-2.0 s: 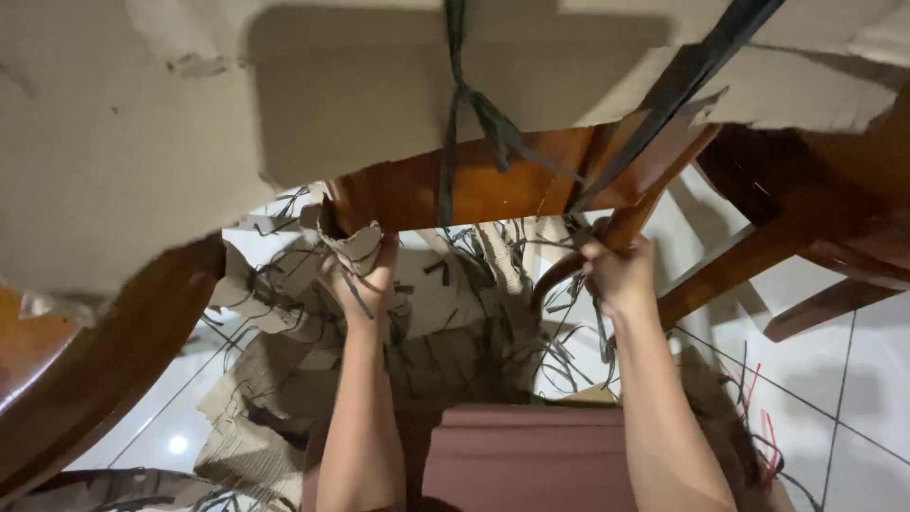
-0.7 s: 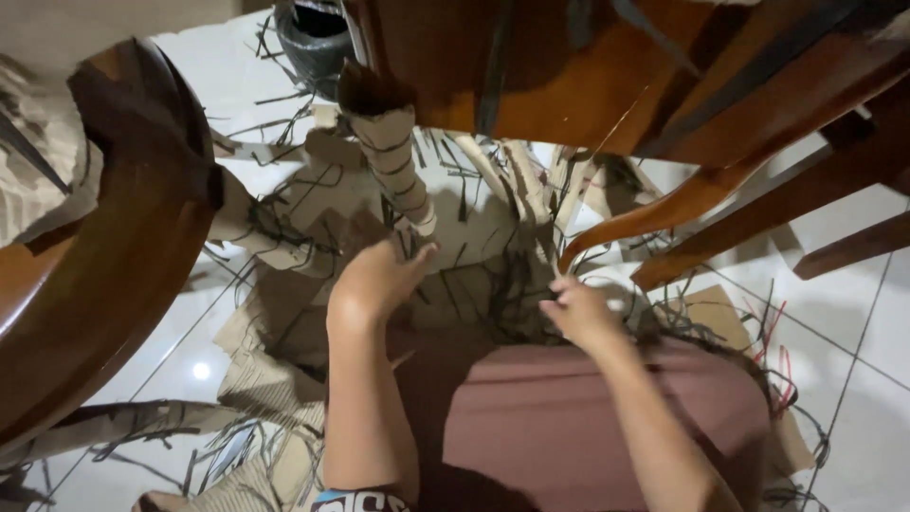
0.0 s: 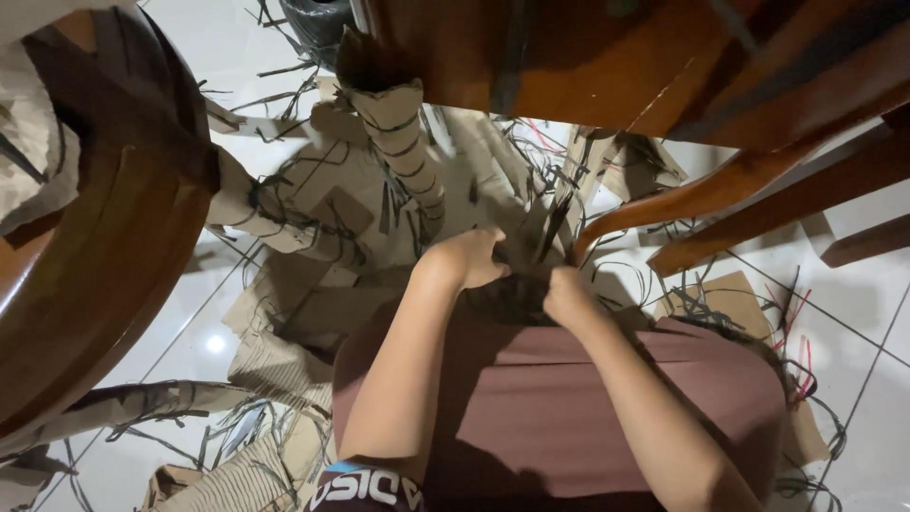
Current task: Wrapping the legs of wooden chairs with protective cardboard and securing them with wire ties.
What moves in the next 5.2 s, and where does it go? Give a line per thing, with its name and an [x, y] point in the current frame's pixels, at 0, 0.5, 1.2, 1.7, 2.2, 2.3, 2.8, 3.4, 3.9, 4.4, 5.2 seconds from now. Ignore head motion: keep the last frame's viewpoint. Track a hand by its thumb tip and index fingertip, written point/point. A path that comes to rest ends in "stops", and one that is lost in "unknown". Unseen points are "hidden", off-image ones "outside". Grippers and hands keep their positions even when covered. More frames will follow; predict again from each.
brown cardboard strip: [533, 235] [550, 238] [559, 231] [528, 239] [501, 292] [497, 297] [567, 226] [649, 225] [671, 213] [744, 191] [730, 192]
black plastic tie: hidden hidden hidden [527, 219] [498, 256] [496, 249] [539, 199] [599, 222] hidden hidden hidden
left hand: [510, 274]/[499, 242] [532, 285]/[529, 281] [539, 281]/[531, 284] [493, 255]/[494, 249] [478, 291]/[472, 287] [494, 283]/[476, 282] [548, 254]/[551, 182] [646, 226]/[648, 179] [594, 230]/[583, 165] [728, 218]/[689, 194] [695, 194]/[696, 159]
right hand: [540, 279]/[538, 266] [574, 232]/[607, 236] [568, 225]/[575, 219] [580, 232]/[591, 224] [553, 306]/[552, 271] [526, 297]/[528, 283] [574, 274]/[569, 268] [612, 253]/[609, 243] [678, 240]/[688, 219] [720, 251]/[718, 243] [733, 206]/[743, 160]

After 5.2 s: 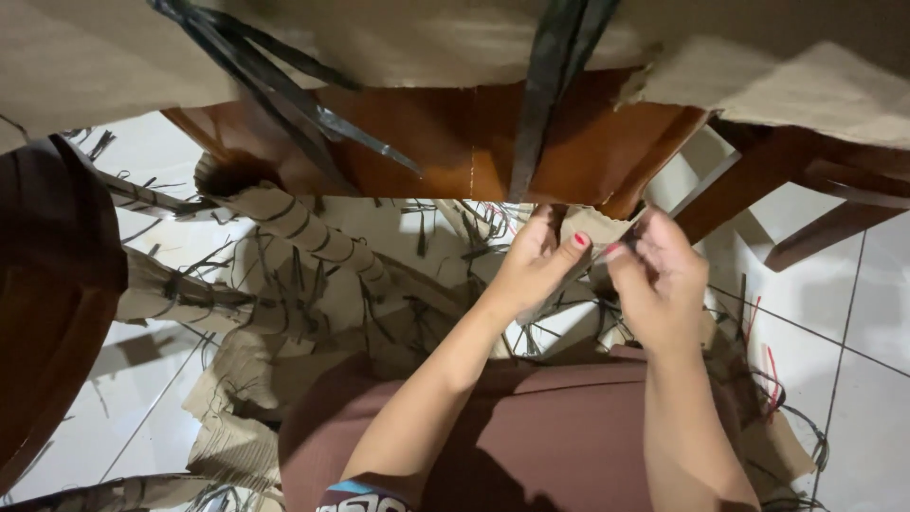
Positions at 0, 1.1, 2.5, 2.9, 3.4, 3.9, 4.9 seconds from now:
black plastic tie: hidden [583, 234] [570, 288] [586, 234] [608, 250] [604, 245] [596, 250]
left hand: [587, 234]/[586, 202] [588, 267]/[589, 274] [609, 261]/[614, 259] [601, 247]/[593, 229] [599, 248]/[577, 227] [612, 272]/[600, 253] [556, 264]/[554, 276]
right hand: [614, 244]/[611, 203] [630, 216]/[623, 197] [622, 259]/[622, 262] [626, 245]/[610, 249] [632, 242]/[616, 258] [628, 248]/[617, 259] [613, 250]/[621, 251]

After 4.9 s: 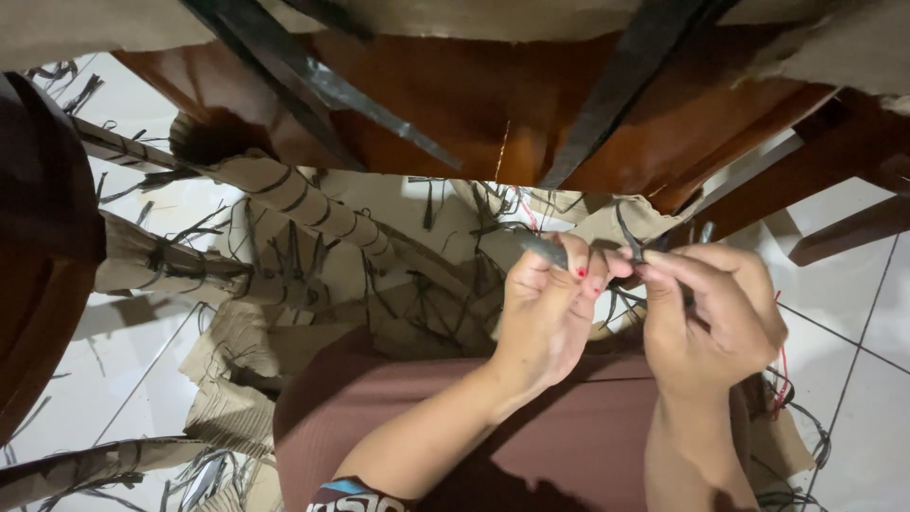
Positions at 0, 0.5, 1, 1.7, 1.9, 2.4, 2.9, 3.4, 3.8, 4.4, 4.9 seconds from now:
black plastic tie: [633, 250] [641, 254] [640, 248] [626, 235] [610, 245] [621, 262] [679, 262] [639, 263] [650, 232] [638, 251] [633, 237]
left hand: [587, 264]/[583, 278] [591, 248]/[578, 263] [581, 250]/[562, 239] [535, 222]/[538, 227] [583, 252]/[578, 232] [638, 252]/[646, 255] [646, 253]/[643, 233] [630, 265]/[646, 239] [632, 250]/[642, 241] [618, 255]/[635, 243] [605, 294]/[642, 250]
right hand: [649, 250]/[659, 251] [702, 290]/[681, 293] [687, 282]/[684, 297] [661, 225]/[675, 244] [664, 224]/[690, 241] [668, 227]/[689, 241] [723, 298]/[723, 307] [605, 294]/[642, 284] [656, 247]/[670, 251] [644, 254]/[644, 251] [650, 261]/[648, 242]

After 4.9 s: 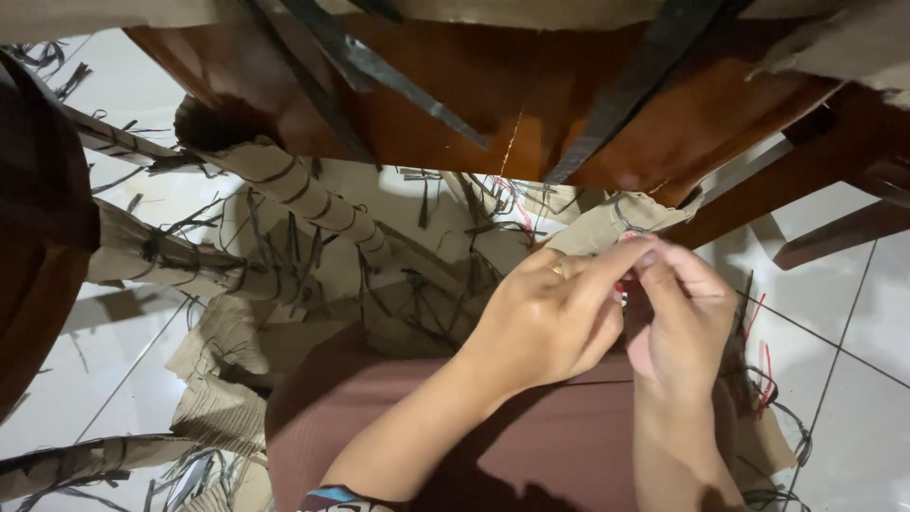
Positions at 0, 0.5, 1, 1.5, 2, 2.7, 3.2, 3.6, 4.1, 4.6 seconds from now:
black plastic tie: [630, 232] [640, 240] [636, 240] [638, 243] [638, 237] [657, 228] stops
left hand: [604, 285]/[641, 242] [625, 250]/[639, 238] [615, 236]/[615, 250] [590, 225]/[598, 238] [576, 208]/[579, 224] [468, 287]/[465, 267] [449, 274]/[450, 260] [450, 273]/[450, 257] [449, 265]/[448, 243] [426, 265]/[437, 244]
right hand: [646, 256]/[644, 238] [643, 253]/[639, 238] [637, 258]/[640, 250] [667, 256]/[671, 260] [724, 254]/[730, 258] [549, 338]/[545, 333] [465, 285]/[461, 263] [473, 243]/[493, 215] [440, 247]/[463, 226] [485, 225]/[509, 223]

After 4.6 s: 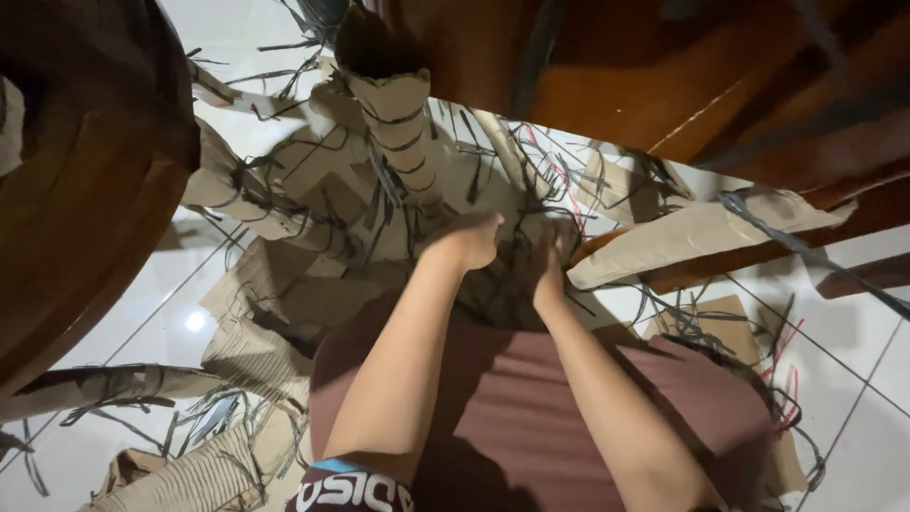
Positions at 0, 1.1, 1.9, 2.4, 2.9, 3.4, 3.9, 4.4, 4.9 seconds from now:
brown cardboard strip: [685, 238] [685, 238] [685, 238] [685, 238] [685, 238] [695, 237] [698, 238] [700, 237] [708, 237]
black plastic tie: hidden hidden [574, 266] [627, 310] [721, 422] [667, 324] [679, 301] [655, 297] [669, 296]
left hand: [485, 243]/[495, 224] [537, 325]/[528, 325] [541, 277]/[539, 289] [609, 311]/[606, 323] [600, 275]/[612, 265] [700, 263]/[685, 218] [687, 219]/[675, 230] [688, 211]/[685, 215] [686, 214]/[681, 213]
right hand: [540, 211]/[560, 214] [518, 242]/[529, 241] [644, 265]/[627, 257] [620, 327]/[627, 285] [745, 325]/[738, 325] [750, 262]/[742, 259] [726, 253]/[695, 284] [713, 254]/[721, 260] [728, 257]/[713, 252]

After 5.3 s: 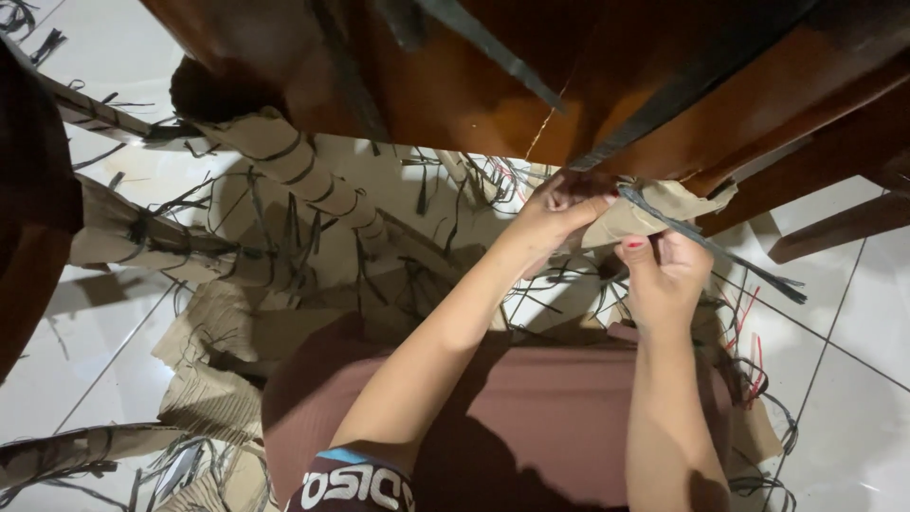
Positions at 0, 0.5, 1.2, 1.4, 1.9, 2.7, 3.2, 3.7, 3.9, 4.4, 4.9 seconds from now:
brown cardboard strip: [636, 216] [631, 216] [637, 220] [632, 224] [613, 227] stops
black plastic tie: [583, 188] [582, 205] [582, 216] [589, 237] [613, 248] [623, 274] [616, 278] [597, 297] [599, 287] [640, 299] [658, 296]
left hand: [618, 192]/[606, 180] [588, 211]/[575, 184] [572, 241]/[576, 258] [573, 263]/[580, 272] [619, 266]/[617, 275] [613, 254]/[622, 258] [594, 272]/[639, 263] [617, 283]/[637, 274] [614, 274]/[635, 278] [641, 331]/[648, 341] [614, 264]/[644, 260]
right hand: [637, 231]/[644, 202] [636, 232]/[638, 186] [634, 232]/[617, 200] [633, 225]/[611, 201] [638, 241]/[645, 255] [654, 326]/[624, 322] [624, 318]/[603, 315] [646, 313]/[622, 309] [635, 265]/[632, 249] [614, 289]/[611, 256] [645, 269]/[637, 267]

